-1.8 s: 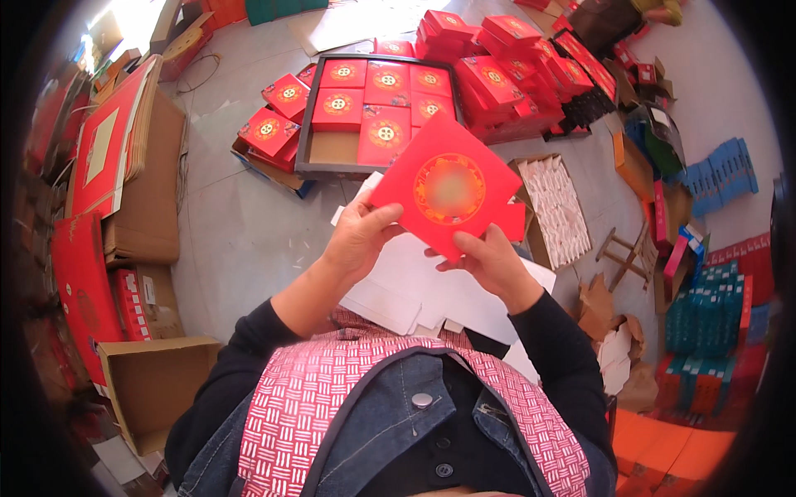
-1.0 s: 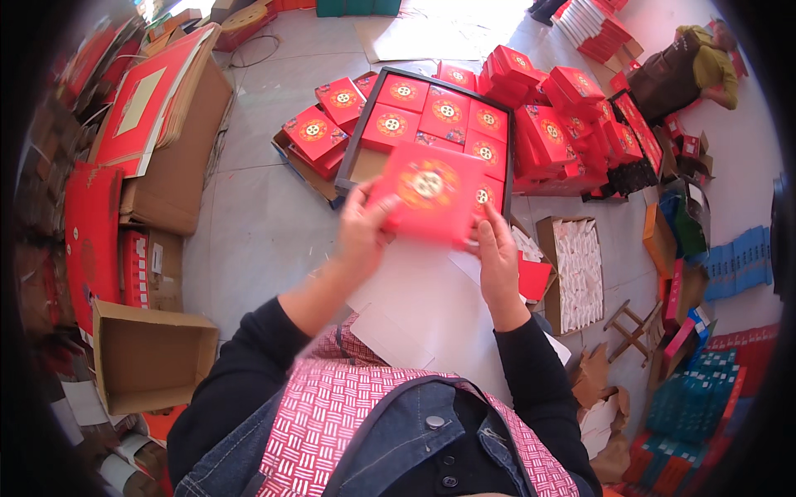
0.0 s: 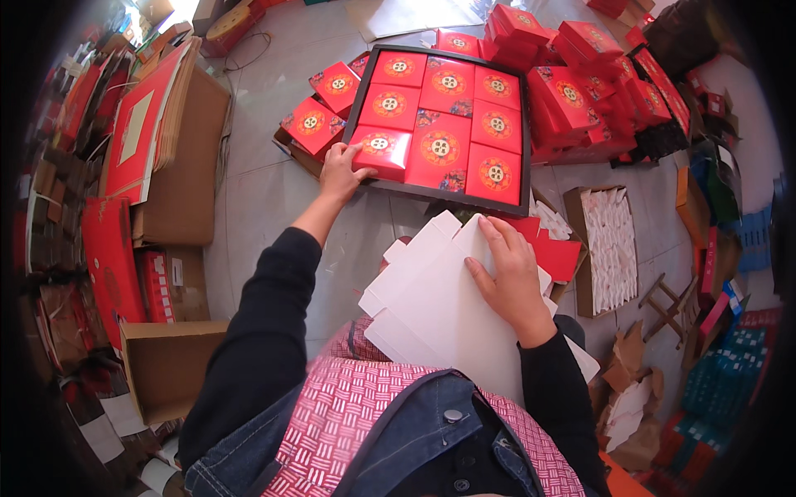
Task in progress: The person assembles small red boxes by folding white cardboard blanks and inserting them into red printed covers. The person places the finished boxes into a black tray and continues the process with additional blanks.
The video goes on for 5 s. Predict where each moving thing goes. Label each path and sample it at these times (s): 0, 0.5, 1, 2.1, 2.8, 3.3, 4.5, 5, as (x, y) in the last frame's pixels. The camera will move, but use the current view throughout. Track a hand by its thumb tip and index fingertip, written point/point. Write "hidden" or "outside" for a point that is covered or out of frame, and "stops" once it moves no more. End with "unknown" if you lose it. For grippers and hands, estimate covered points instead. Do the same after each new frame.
small red printed box: (379, 150) (379, 148) (379, 148) (381, 151) (375, 158) (375, 116) (657, 89) (663, 93)
black tray of red boxes: (440, 124) (440, 124) (440, 124) (445, 123) (442, 127) (459, 64) (654, 84) (658, 88)
left hand: (374, 171)/(358, 143) (389, 176)/(398, 146) (392, 176)/(402, 150) (410, 199)/(409, 155) (346, 175)/(356, 174) (320, 155)/(343, 143) (652, 91)/(647, 94) (663, 107)/(655, 93)
right hand: (473, 263)/(485, 219) (478, 264)/(490, 222) (484, 264)/(478, 228) (442, 199)/(443, 188) (521, 186)/(513, 189) (584, 153)/(568, 148) (632, 316)/(627, 298) (613, 329)/(604, 309)

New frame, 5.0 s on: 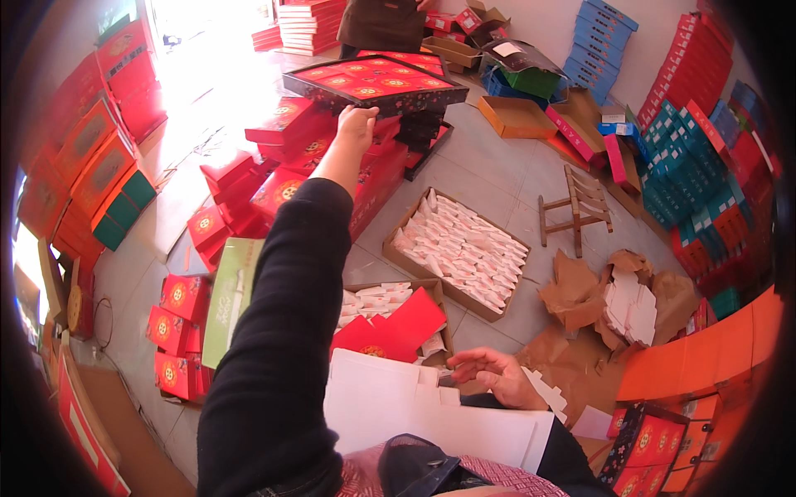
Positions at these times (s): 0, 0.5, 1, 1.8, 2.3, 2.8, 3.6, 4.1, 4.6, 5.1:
empty black tray with brown base: hidden hidden outside hidden outside (381, 415) (238, 322) (253, 316) stops
large stack of white cardboard blanks: (417, 416) (401, 422) (413, 449) (392, 464) (388, 496) outside (314, 456) (321, 471) (331, 486) (365, 457)
left hand: (371, 104)/(359, 99) (417, 433)/(445, 395) (424, 460)/(433, 441) (411, 465)/(422, 431) (443, 477)/(465, 429) (214, 376)/(265, 348) (222, 383)/(216, 374) (256, 458)/(243, 415) (282, 473)/(254, 424) (267, 456)/(254, 430)
right hand: (478, 373)/(458, 357) (592, 470)/(594, 465) outside unknown

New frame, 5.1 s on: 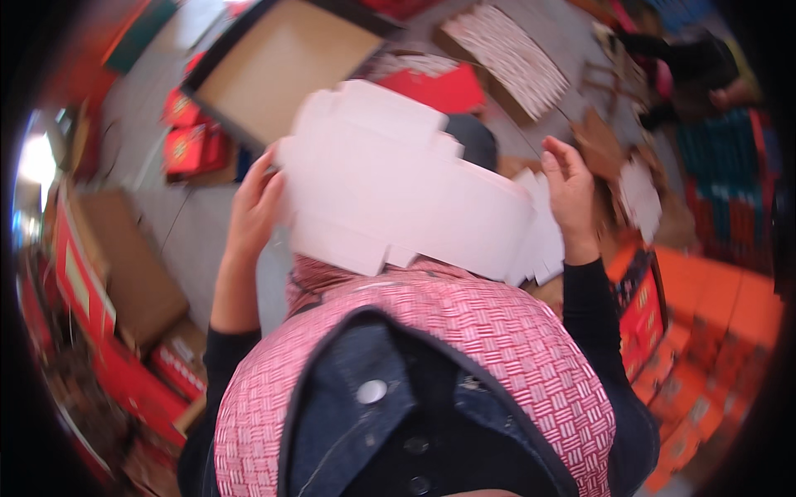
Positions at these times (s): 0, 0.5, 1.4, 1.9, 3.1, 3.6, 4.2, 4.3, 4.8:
large stack of white cardboard blanks: (392, 186) (403, 192) (387, 188) (424, 227) stops
thin bunch of white and red box blanks: hidden (405, 194) (391, 191) (385, 217) (378, 166) (372, 181) (368, 130) (360, 139) (343, 149)
left hand: (281, 175)/(273, 145) (298, 202)/(275, 166) (309, 211)/(282, 180) (262, 206)/(265, 170) (345, 152)/(350, 135) (341, 210)/(345, 200) (342, 185)/(337, 174) (338, 187)/(336, 175) (347, 250)/(347, 239)
right hand: (540, 158)/(544, 142) (509, 241)/(528, 216) (507, 243)/(509, 221) (574, 225)/(570, 196) (458, 160)/(455, 119) (416, 193)/(405, 186) (409, 163)/(409, 145) (407, 161)/(400, 137) (401, 239)/(389, 227)

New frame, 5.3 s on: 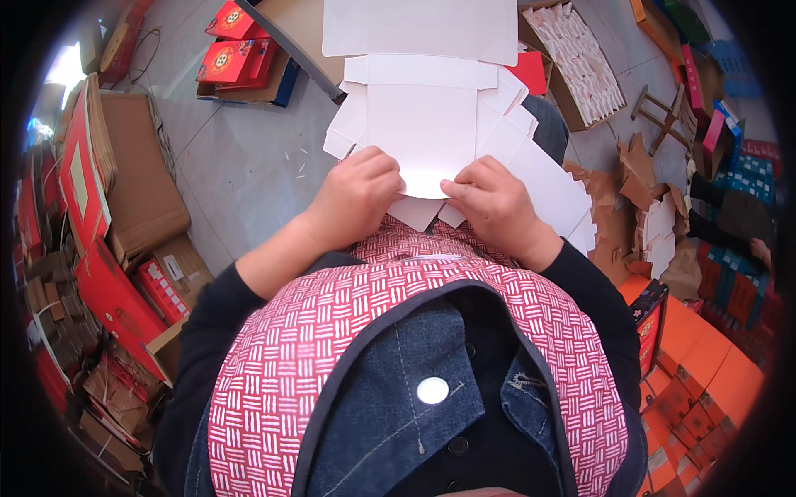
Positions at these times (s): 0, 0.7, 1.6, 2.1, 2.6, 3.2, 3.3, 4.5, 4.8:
thin bunch of white and red box blanks: (420, 81) (410, 68) (430, 84) (440, 77) (442, 98) (452, 58) (446, 65) (443, 106) (441, 105)
left hand: (396, 194)/(398, 184) (393, 180)/(390, 174) (393, 203)/(381, 193) (399, 208)/(387, 198) (399, 208)/(391, 198) (440, 171)/(430, 167) (443, 177)/(433, 172) (408, 249)/(416, 222) (405, 238)/(414, 212)
right hand: (456, 199)/(452, 188) (458, 172)/(454, 168) (462, 129)/(465, 109) outside (439, 4)/(437, 2) (605, 357)/(600, 328) (576, 274)/(575, 247) (481, 233)/(487, 228) (474, 231)/(481, 219)

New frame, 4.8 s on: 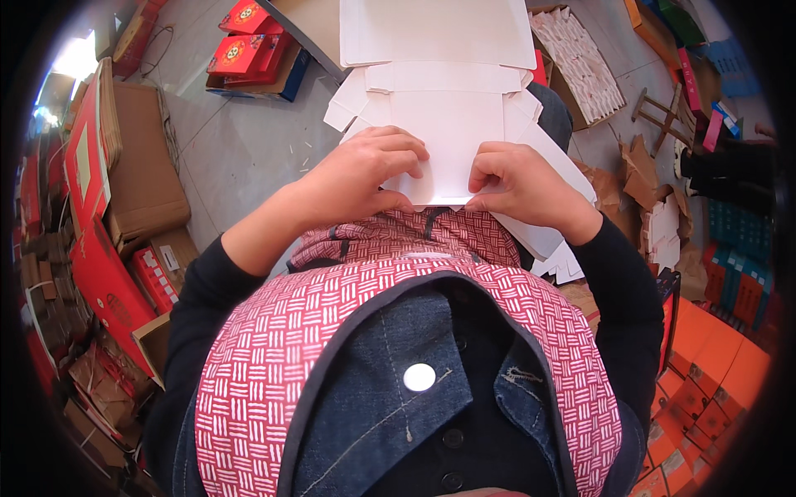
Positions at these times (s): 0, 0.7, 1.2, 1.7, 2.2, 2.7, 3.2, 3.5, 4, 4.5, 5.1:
thin bunch of white and red box blanks: (442, 84) (440, 84) (433, 42) stops
single red and white box blank: hidden hidden outside (477, 158) (474, 155) (473, 134) (477, 133) (471, 134) (462, 137) (446, 123) (443, 125)
left hand: (403, 207)/(413, 178) (409, 216)/(437, 161) outside (462, 148)/(471, 134) (453, 156)/(468, 99) (451, 123)/(449, 91) (456, 126)/(455, 95) (452, 131)/(446, 97) (444, 103)/(453, 109) (438, 85)/(445, 91) (444, 83)/(448, 94)
right hand: (476, 203)/(482, 188) (479, 198)/(481, 191) (492, 169)/(466, 135) (522, 73)/(473, 84) (485, 87)/(454, 107) (492, 76)/(461, 100) (487, 88)/(460, 102) (488, 95)/(456, 96) (488, 101)/(456, 94) (488, 95)/(457, 85) (487, 98)/(469, 78)

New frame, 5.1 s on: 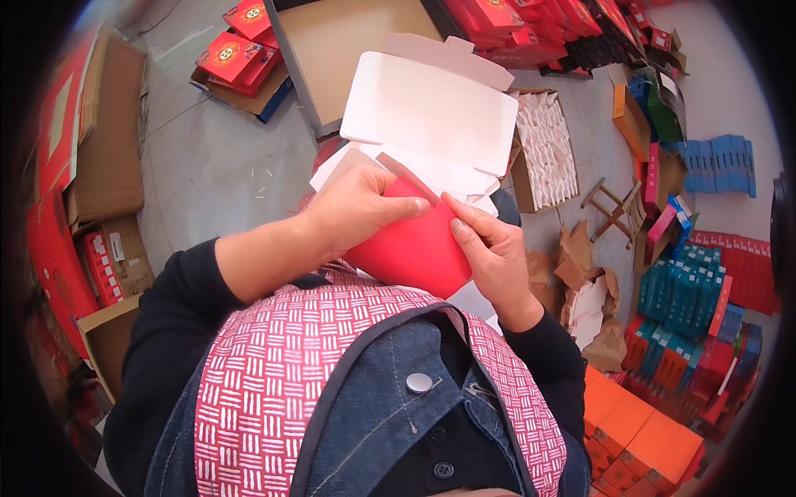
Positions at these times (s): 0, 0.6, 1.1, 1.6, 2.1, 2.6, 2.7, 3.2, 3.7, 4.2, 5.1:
single red and white box blank: (410, 239) (406, 233) (430, 174) (418, 201) (417, 223) (428, 232) (429, 231) (422, 230) (425, 227) (412, 225) (400, 225)
left hand: (423, 204)/(422, 208) (420, 192)/(421, 202) (423, 153)/(382, 78) (413, 204)/(400, 114) (395, 162)/(410, 153) (408, 179)/(426, 173) (409, 182)/(425, 174) (409, 188)/(419, 149) (400, 178)/(409, 165) (403, 185)/(405, 162) (446, 182)/(448, 164)
right hand: (455, 224)/(445, 198) (446, 235)/(436, 200) (470, 202)/(495, 164) (448, 226)/(476, 198) (478, 209)/(477, 185) (464, 176)/(466, 176) (449, 181)/(449, 174) (442, 182)/(432, 165) (479, 192)/(466, 176) (485, 191)/(475, 173) (454, 206)/(451, 186)

